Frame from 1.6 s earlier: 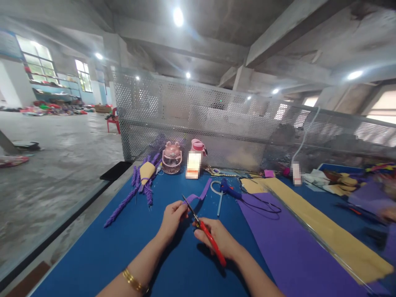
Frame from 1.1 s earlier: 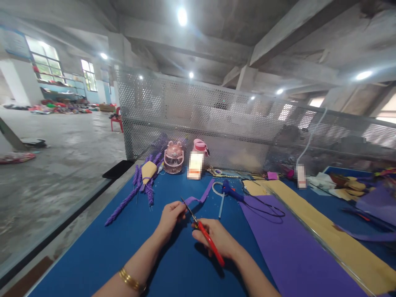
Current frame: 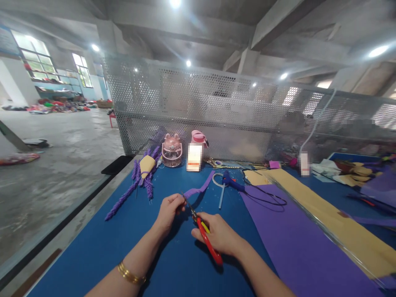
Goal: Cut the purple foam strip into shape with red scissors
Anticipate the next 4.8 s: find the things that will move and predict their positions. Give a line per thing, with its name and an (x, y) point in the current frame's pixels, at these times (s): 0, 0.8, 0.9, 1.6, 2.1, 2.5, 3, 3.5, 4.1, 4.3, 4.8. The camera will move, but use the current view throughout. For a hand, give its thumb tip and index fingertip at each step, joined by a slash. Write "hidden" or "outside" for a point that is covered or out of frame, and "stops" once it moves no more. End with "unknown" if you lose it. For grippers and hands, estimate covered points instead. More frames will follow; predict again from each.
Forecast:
red-handled scissors: (200, 225) (201, 224) (201, 224) (203, 215) (203, 216) (203, 218) (202, 221) (202, 222) stops
right hand: (196, 232)/(200, 231) (197, 231)/(200, 231) (197, 231)/(200, 231) (198, 218)/(193, 219) (198, 221)/(193, 220) (196, 227)/(193, 221) (194, 230)/(194, 222) (195, 234)/(195, 221) stops

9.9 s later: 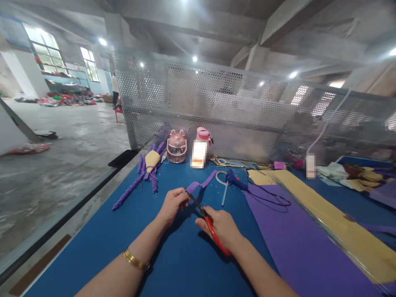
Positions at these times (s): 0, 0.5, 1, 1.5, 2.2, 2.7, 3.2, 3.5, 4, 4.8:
right hand: (197, 219)/(203, 218) (197, 218)/(203, 217) (197, 218)/(203, 218) (197, 218)/(203, 218) (197, 219)/(204, 218) (197, 219)/(204, 218) (197, 219)/(204, 218) (197, 219)/(204, 218) (194, 226)/(204, 219) (192, 228)/(203, 218)

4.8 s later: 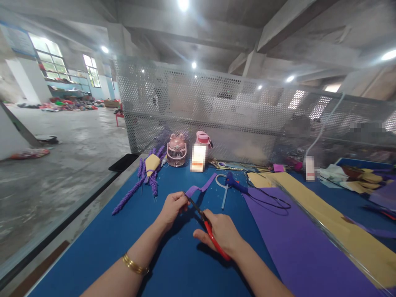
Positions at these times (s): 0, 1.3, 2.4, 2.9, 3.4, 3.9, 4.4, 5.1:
right hand: (192, 232)/(203, 222) (195, 223)/(203, 222) (196, 222)/(202, 222) (196, 222)/(202, 222) (196, 222)/(203, 222) (194, 226)/(202, 220) (192, 233)/(203, 221) (193, 228)/(202, 220)

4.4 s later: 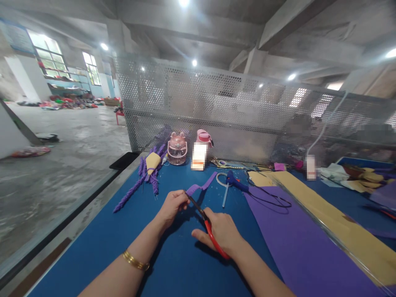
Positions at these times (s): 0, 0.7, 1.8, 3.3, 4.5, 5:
right hand: (193, 231)/(204, 219) (194, 226)/(203, 218) (193, 233)/(204, 219) (197, 220)/(203, 220) (195, 226)/(202, 224) (197, 218)/(202, 226)

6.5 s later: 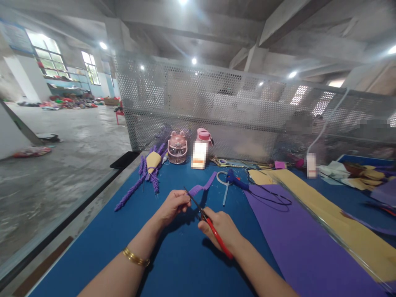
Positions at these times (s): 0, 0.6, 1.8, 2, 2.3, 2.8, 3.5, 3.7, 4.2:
left hand: (191, 198)/(190, 206) (191, 198)/(189, 206) (190, 198)/(188, 206) (191, 197)/(189, 205) (190, 195)/(190, 202) (185, 188)/(185, 195) (185, 189)/(185, 196) (185, 189)/(185, 197) (187, 191)/(186, 199)
right hand: (195, 221)/(202, 222) (198, 217)/(203, 225) (203, 215)/(202, 228) (202, 215)/(201, 226) (198, 221)/(199, 223) (195, 228)/(199, 222) (196, 232)/(198, 224) (195, 233)/(198, 223) (194, 234)/(198, 222)

